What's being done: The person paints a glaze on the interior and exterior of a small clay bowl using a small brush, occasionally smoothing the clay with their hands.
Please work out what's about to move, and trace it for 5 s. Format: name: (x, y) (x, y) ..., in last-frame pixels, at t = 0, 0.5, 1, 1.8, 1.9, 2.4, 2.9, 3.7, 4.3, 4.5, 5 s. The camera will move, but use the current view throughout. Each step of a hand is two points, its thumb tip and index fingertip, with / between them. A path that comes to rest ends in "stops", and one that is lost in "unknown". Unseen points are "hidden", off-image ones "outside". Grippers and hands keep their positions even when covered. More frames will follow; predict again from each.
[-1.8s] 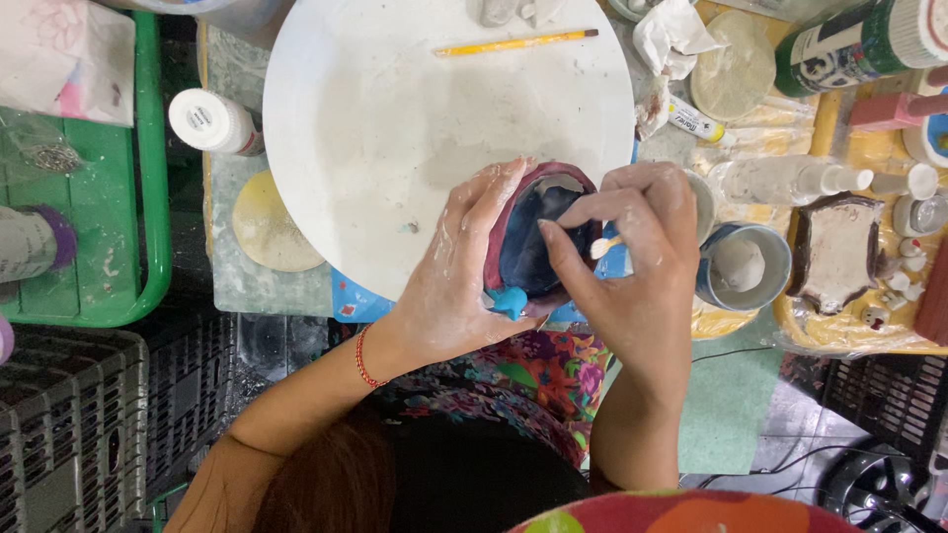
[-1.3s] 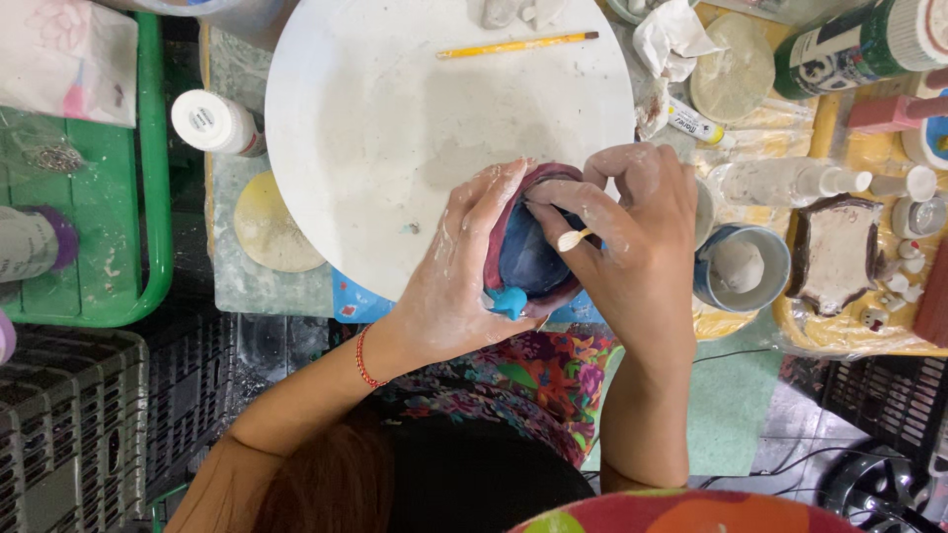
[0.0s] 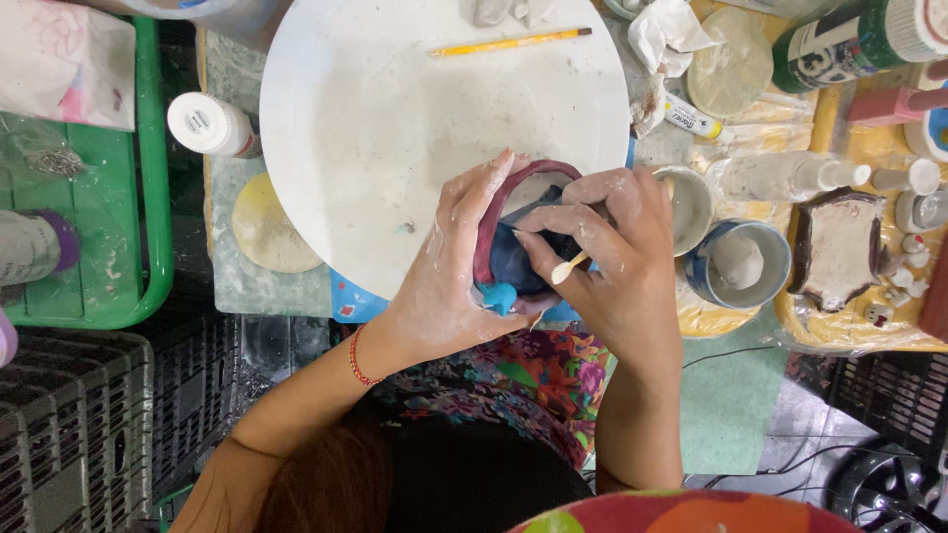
small clay bowl with maroon rim and blue star: (526, 234) (521, 231) (510, 234) (497, 239) (493, 239) (461, 247) (460, 249) (448, 248) (466, 253) (472, 261) (478, 269)
thin wooden sculpting tool: (575, 262) (575, 254) (550, 247) (551, 275) (551, 279) (518, 279) (520, 308) (564, 301) (576, 304) (562, 338) (550, 318)
dark blue piece of clay: (518, 252) (517, 247) (505, 252) (486, 259) (484, 259) (466, 259) (456, 263) (458, 272) (477, 272) (476, 284) (483, 288)
round white turntable: (444, 126) (444, 126) (448, 128) (439, 134) (437, 136) (431, 132) (427, 124) stops
left hand: (544, 306)/(505, 152) (535, 305)/(487, 141) (536, 297)/(433, 134) (526, 320)/(404, 145) (521, 321)/(395, 137) (467, 333)/(401, 120) (456, 343)/(415, 128) (431, 337)/(441, 149) (469, 346)/(456, 162) (482, 340)/(463, 188) (494, 338)/(473, 229)
right hand: (523, 238)/(536, 221) (514, 250)/(530, 215) (512, 237)/(513, 215) (498, 256)/(502, 237) (497, 258)/(500, 239) (463, 283)/(468, 237) (481, 297)/(462, 274) (507, 294)/(506, 268) (529, 273)/(523, 250) (523, 304)/(512, 281) (531, 290)/(521, 250)

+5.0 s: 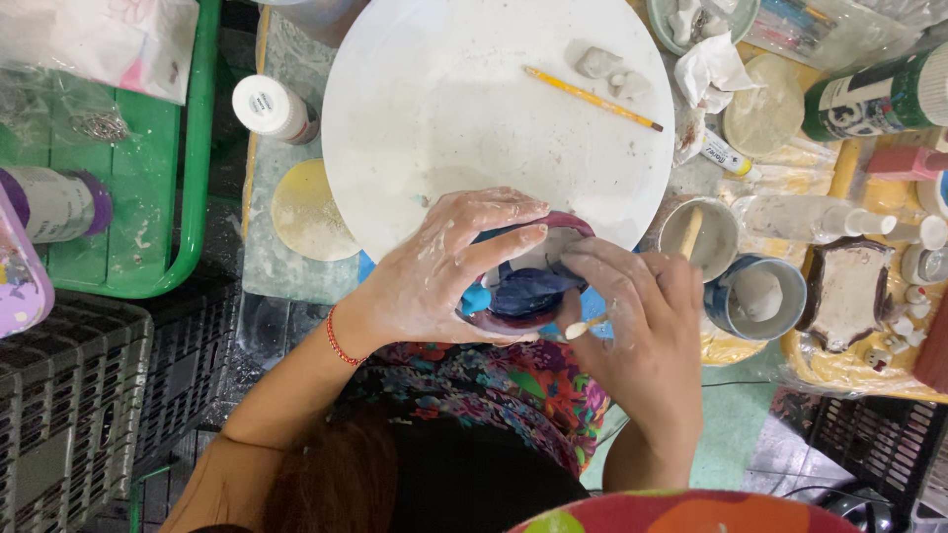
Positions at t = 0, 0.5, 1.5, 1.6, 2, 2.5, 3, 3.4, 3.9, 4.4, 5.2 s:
thin wooden sculpting tool: (592, 323) (597, 326) (616, 335) (613, 336) (594, 354) (614, 315) (647, 308) (600, 288) (598, 292) (609, 308) (581, 308)
dark blue piece of clay: (529, 289) (529, 282) (555, 290) (548, 292) (533, 281) (532, 269) (575, 241) (565, 263) (572, 271) (577, 280) (571, 288)
left hand: (533, 339)/(540, 229) (536, 337)/(538, 218) (538, 328)/(559, 272) (542, 326)/(554, 257) (539, 333)/(550, 224) (536, 333)/(534, 182) (537, 332)/(524, 166) (544, 333)/(529, 169) (543, 333)/(531, 168) (543, 333)/(530, 169) (541, 332)/(528, 176)
right hand: (572, 296)/(574, 255) (577, 285)/(589, 251) (572, 298)/(599, 275) (578, 297)/(599, 279) (545, 324)/(566, 306) (538, 287)/(574, 270) (590, 253)/(651, 224) (538, 281)/(569, 231) (566, 285)/(570, 258) (564, 299)/(577, 269) (541, 283)/(556, 261)

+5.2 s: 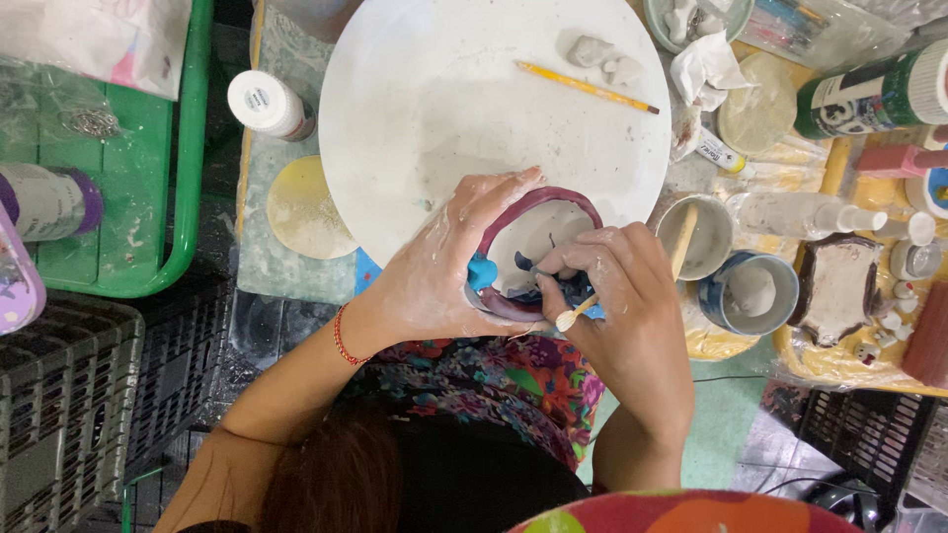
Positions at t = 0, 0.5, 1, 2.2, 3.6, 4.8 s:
thin wooden sculpting tool: (582, 308) (625, 304) (606, 310) (595, 309) (599, 328) (671, 345)
dark blue piece of clay: (572, 287) (598, 280) (578, 285) (582, 281) (583, 306) (651, 309)
left hand: (541, 332)/(531, 176) (541, 333)/(536, 171) (545, 333)/(535, 171) (544, 334)/(531, 176) (537, 334)/(529, 180) (536, 337)/(558, 220)
right hand: (541, 283)/(558, 261) (575, 264)/(598, 251) (573, 273)/(574, 253) (557, 270)/(572, 255) (550, 313)/(567, 289) (616, 310)/(622, 286)

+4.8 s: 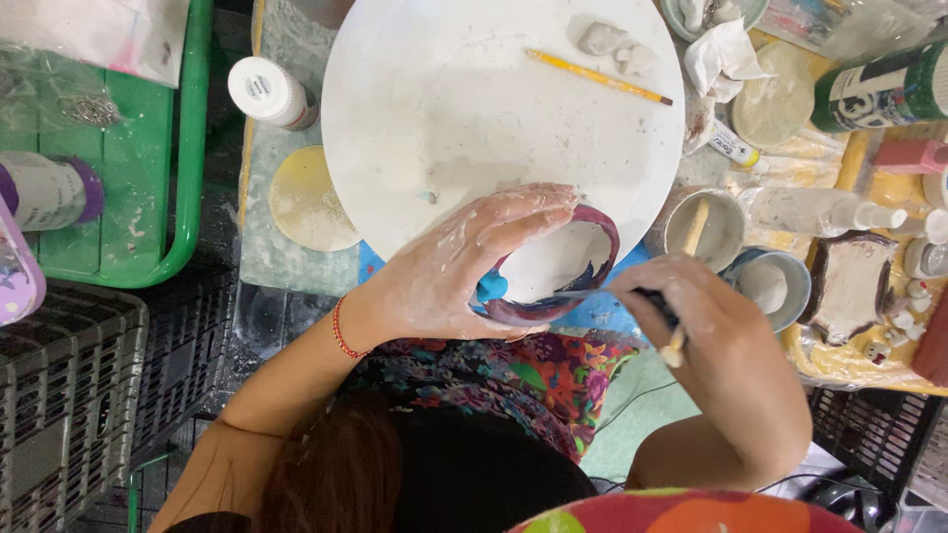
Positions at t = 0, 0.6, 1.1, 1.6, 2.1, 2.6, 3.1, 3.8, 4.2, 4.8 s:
small clay bowl with maroon rim and blue star: (548, 265) (545, 258) (537, 230) (579, 252) stops
thin wooden sculpting tool: (677, 343) (794, 328) (876, 320) outside outside (926, 374) (790, 424) hidden hidden hidden
dark blue piece of clay: (656, 306) (730, 273) (731, 276) (750, 271) (799, 317) (773, 307) (769, 308) (784, 295) (793, 321) (803, 328)
left hand: (538, 333)/(562, 215) (542, 333)/(552, 187) (544, 304)/(510, 138) (619, 351)/(610, 279) (759, 332)/(835, 285) (750, 323)/(778, 307) (736, 309)/(761, 294) (751, 303)/(784, 277) (770, 329)/(795, 307) (762, 350)/(790, 331)
right hand: (621, 307)/(627, 282) (715, 249)/(733, 240) (756, 242)/(764, 240) (789, 244)/(782, 228) (793, 298)/(782, 269) (834, 311)/(784, 275) (670, 347)/(689, 339) (607, 368)/(625, 339) (767, 325)/(821, 321) (794, 336)/(827, 333)

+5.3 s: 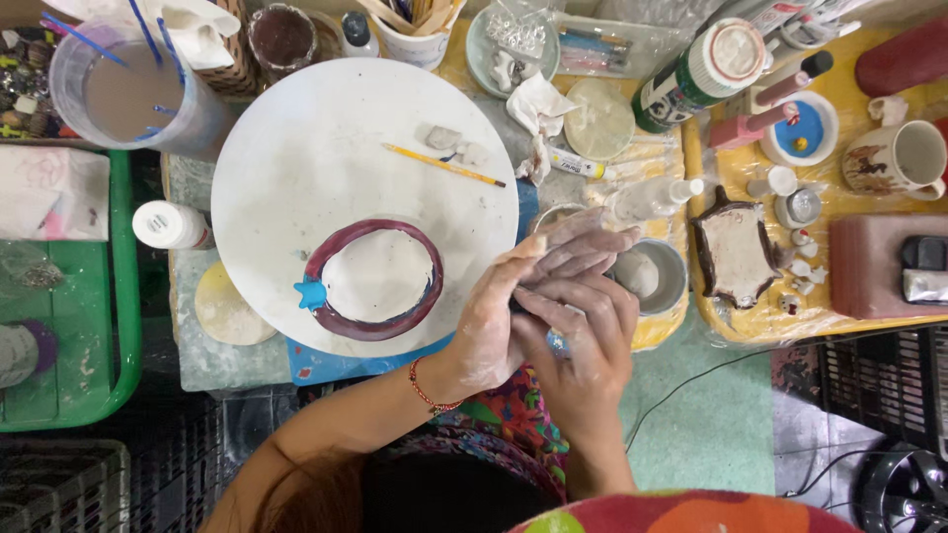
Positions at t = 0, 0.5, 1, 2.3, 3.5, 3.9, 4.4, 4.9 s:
small clay bowl with maroon rim and blue star: (373, 278) (373, 278) (373, 278) (373, 278) (378, 305) (397, 302) (404, 305) (409, 307)
dark blue piece of clay: (521, 301) (541, 302) hidden hidden (531, 195) stops
left hand: (524, 234)/(598, 218) (508, 243)/(627, 231) (517, 243)/(611, 224) (354, 329)/(392, 227) (330, 284)/(405, 229) (347, 293)/(398, 230) (366, 310)/(403, 235) (370, 315)/(404, 236)
right hand: (515, 315)/(529, 296) (541, 305)/(554, 309) (521, 335)/(544, 286) (533, 294)/(533, 263) (434, 271)/(430, 238) (428, 270)/(441, 252) (428, 256)/(443, 245) (430, 260)/(443, 246)

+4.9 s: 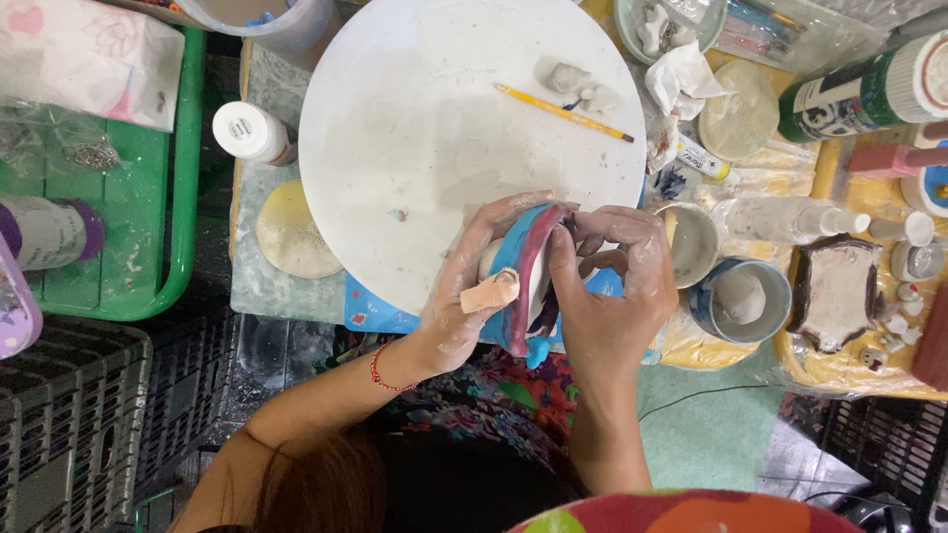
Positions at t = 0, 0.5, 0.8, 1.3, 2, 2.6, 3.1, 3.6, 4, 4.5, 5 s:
small clay bowl with maroon rim and blue star: (530, 278) (515, 276) (505, 267) (526, 275) (545, 276) (540, 301) stops
thin wooden sculpting tool: (559, 319) (559, 319) (559, 319) (602, 323) (686, 331) (676, 307) (653, 321) (650, 316) (654, 321) (648, 329) (642, 319)
left hand: (509, 283)/(536, 195) (468, 256)/(510, 191) (451, 245)/(498, 178) (454, 247)/(502, 166) (507, 270)/(555, 203) (510, 299)/(565, 226) (519, 300)/(565, 226) (518, 300)/(562, 225) stops
right hand: (557, 230)/(583, 219) (592, 182)/(605, 135) (620, 219)/(637, 182) (554, 304)/(575, 299) (690, 341)/(705, 337) (692, 307)/(695, 302) (647, 305)/(628, 301) (643, 296)/(639, 296) (650, 312)/(643, 306) (642, 310)/(631, 315) (636, 300)/(634, 306)

